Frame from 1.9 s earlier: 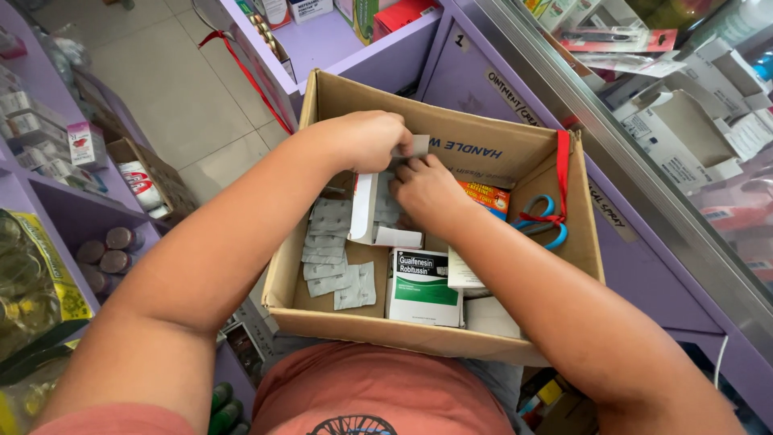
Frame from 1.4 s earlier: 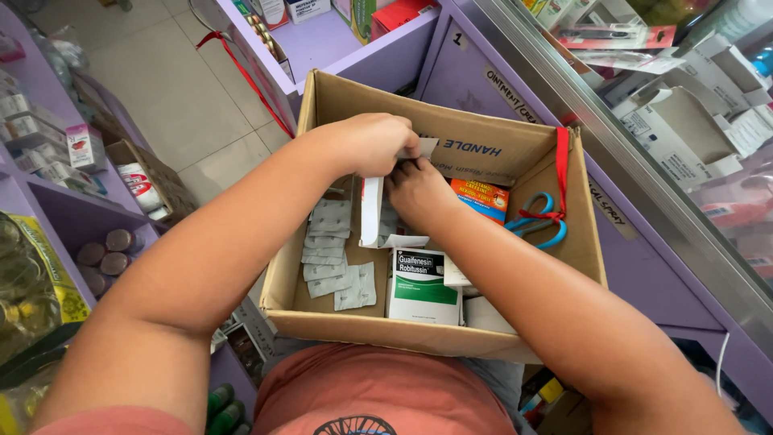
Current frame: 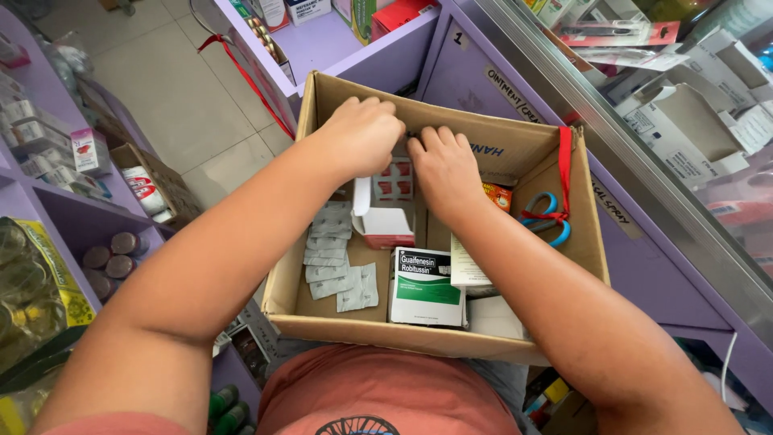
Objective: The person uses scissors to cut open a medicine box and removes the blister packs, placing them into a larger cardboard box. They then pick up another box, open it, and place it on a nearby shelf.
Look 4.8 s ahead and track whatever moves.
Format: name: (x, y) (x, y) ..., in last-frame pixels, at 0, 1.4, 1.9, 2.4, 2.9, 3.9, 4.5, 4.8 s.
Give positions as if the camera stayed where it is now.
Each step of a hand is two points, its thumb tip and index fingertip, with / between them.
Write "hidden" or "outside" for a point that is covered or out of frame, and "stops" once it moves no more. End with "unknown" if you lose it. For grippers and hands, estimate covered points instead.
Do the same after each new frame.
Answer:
red and white medicine carton: (386, 205) (378, 200) (378, 203) (395, 184) (401, 177) stops
left hand: (380, 156)/(388, 145) (375, 149)/(376, 146) (400, 124)/(399, 129) (407, 126)/(404, 130) (382, 148)/(383, 152) (316, 218)/(327, 207) (317, 238)/(327, 227) (318, 235)/(327, 226)
right hand: (422, 162)/(414, 147) (426, 206)/(423, 203) (416, 207)/(413, 203) (414, 203)/(416, 196) (411, 198)/(413, 192) (370, 272)/(341, 239) (370, 276)/(342, 252) (365, 276)/(348, 252)

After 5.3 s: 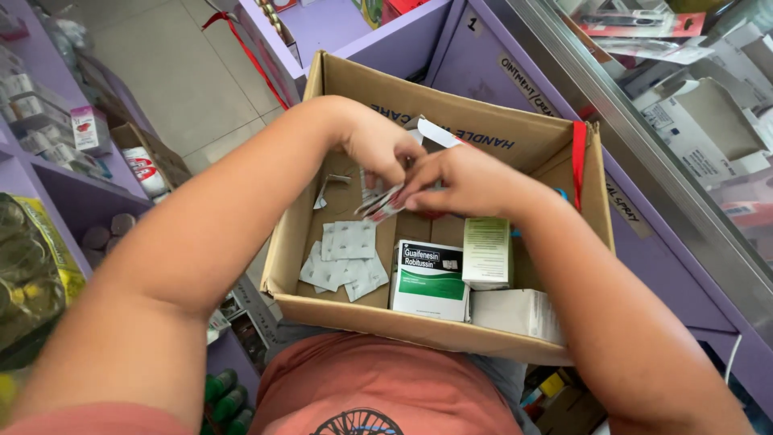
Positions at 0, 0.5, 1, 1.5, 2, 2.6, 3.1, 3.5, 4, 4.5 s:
red and white medicine carton: (425, 163) (425, 163) (435, 184) (435, 191) (434, 184) (436, 179) (434, 177) (432, 181) stops
bunch of red-printed blister packs: (382, 202) (447, 155) (459, 162) (450, 158) (446, 169) (443, 180) (443, 180) hidden hidden hidden
left hand: (397, 190)/(418, 189) (447, 102)/(440, 127) (423, 157)/(432, 126) (407, 182)/(418, 175) (404, 168)/(412, 163) (404, 170)/(405, 166) (400, 171)/(401, 170) (404, 176)/(413, 175) stops
right hand: (414, 208)/(405, 202) (450, 149)/(466, 131) (460, 160)/(463, 141) (446, 161)/(460, 146) (443, 169)/(460, 171) (444, 177)/(456, 165) (454, 170)/(453, 156) (439, 167)/(437, 157) (429, 201)/(401, 185) (431, 197)/(405, 192)

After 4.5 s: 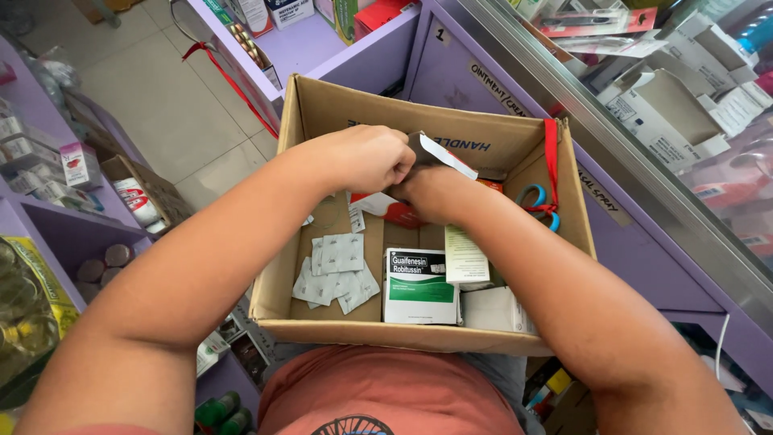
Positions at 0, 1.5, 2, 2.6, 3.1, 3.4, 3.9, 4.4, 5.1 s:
silver blister pack with red print: (342, 253) (342, 253) (342, 253) (342, 253) (341, 251) (367, 228) (431, 179) (429, 168) (428, 161)
left hand: (384, 179)/(390, 181) (397, 171)/(400, 170) (363, 213)/(364, 216) (315, 223)/(320, 218) (337, 222)/(334, 213) (353, 194)/(365, 211) (389, 167)/(405, 169) (398, 169)/(405, 159) (406, 144)/(398, 138)
right hand: (415, 199)/(390, 197) (439, 203)/(435, 206) (383, 244)/(385, 240) (366, 308)/(341, 289) (361, 296)/(355, 269) (384, 237)/(370, 228) (435, 174)/(425, 163) (445, 163)/(425, 133) (445, 166)/(434, 135)

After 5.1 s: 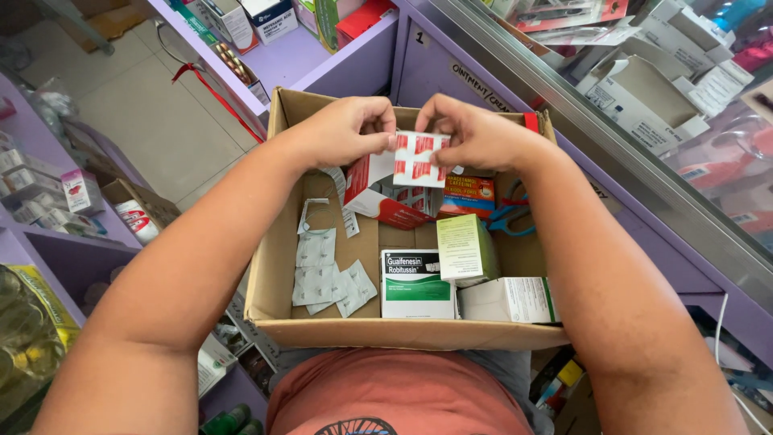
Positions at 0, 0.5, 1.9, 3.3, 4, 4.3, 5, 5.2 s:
red and white medicine carton: (394, 193) (394, 193) (397, 191) (398, 188) (394, 177) stops
silver blister pack with red print: (420, 160) (413, 168) (414, 181) hidden hidden hidden hidden hidden
silver blister pack with red print: (315, 285) (315, 285) (315, 285) (315, 285) (315, 285) (315, 285) (324, 265) (325, 265)
left hand: (394, 144)/(387, 138) (389, 156)/(393, 146) (390, 184)/(385, 157) (401, 177)/(389, 139) (325, 244)/(333, 231) (302, 246)/(307, 238) (298, 240)/(300, 239) (303, 237)/(304, 237)
right hand: (434, 162)/(421, 134) (429, 151)/(424, 138) (429, 177)/(423, 176) (419, 194)/(424, 190) (366, 286)/(355, 282) (367, 312)/(347, 305) (366, 282)/(368, 273) (367, 281)/(367, 275)

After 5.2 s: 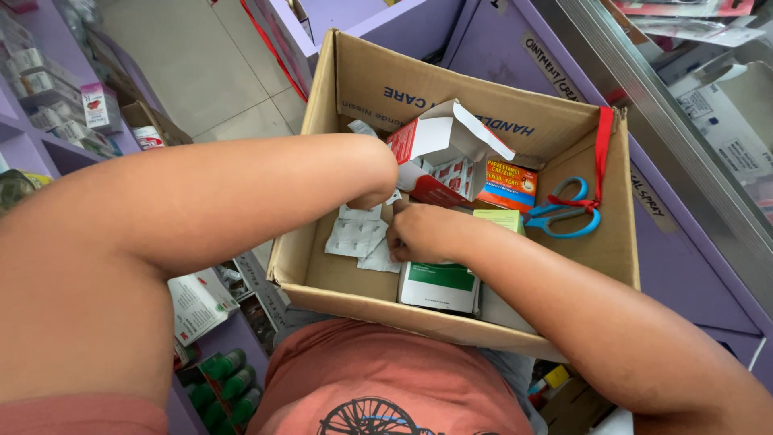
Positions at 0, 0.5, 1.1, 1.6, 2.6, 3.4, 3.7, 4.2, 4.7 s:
silver blister pack with red print: (380, 254) (377, 258) (377, 265) (390, 226) (384, 215) (384, 221) (379, 224) (381, 216) (426, 199)
silver blister pack with red print: (351, 236) (351, 242) (350, 240) (355, 188) (360, 194) (369, 198) (389, 209) stops
left hand: (334, 203)/(335, 203) (347, 200)/(347, 202) (350, 196)/(352, 200) (386, 218)/(392, 206) (351, 209)/(357, 195) (355, 216)/(368, 204) (370, 211)/(381, 195) (384, 208)/(390, 196) (418, 207)/(416, 196)
right hand: (396, 260)/(395, 253) (397, 244)/(391, 245) (397, 246)/(393, 248) (423, 227)/(422, 222) (411, 236)/(399, 213) (406, 242)/(400, 220) (404, 238)/(400, 225) (414, 213)/(404, 210) (449, 165)/(450, 170)

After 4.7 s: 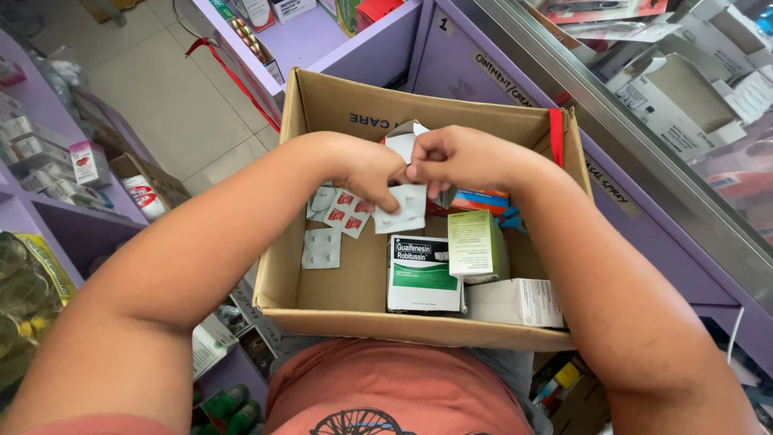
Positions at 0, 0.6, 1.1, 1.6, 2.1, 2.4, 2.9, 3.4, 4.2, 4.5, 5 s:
red and white medicine carton: (411, 163) (411, 163) (411, 163) (411, 163) (410, 185) (410, 187) (412, 182) (412, 179) (410, 178) (414, 177) (413, 169)
silver blister pack with red print: (400, 208) (438, 132) (439, 120) (444, 133) (464, 157) (444, 174) (427, 178) (429, 189) hidden hidden hidden
left hand: (393, 216)/(391, 206) (437, 142)/(435, 120) (431, 140)/(425, 118) (413, 161)/(413, 143) (412, 180)/(423, 154) (409, 168)/(397, 154) (379, 171)/(398, 133) (385, 169)/(408, 128) (386, 174)/(407, 133) (395, 171)/(418, 134) (345, 193)/(351, 190)
right hand: (414, 173)/(417, 178) (447, 113)/(446, 129) (458, 90)/(458, 99) (457, 126)/(448, 118) (467, 138)/(457, 147) (460, 165)/(441, 166) (433, 168)/(423, 168) (439, 174)/(426, 180) (437, 199)/(425, 189) (447, 189)/(455, 186) (382, 260)/(363, 247)

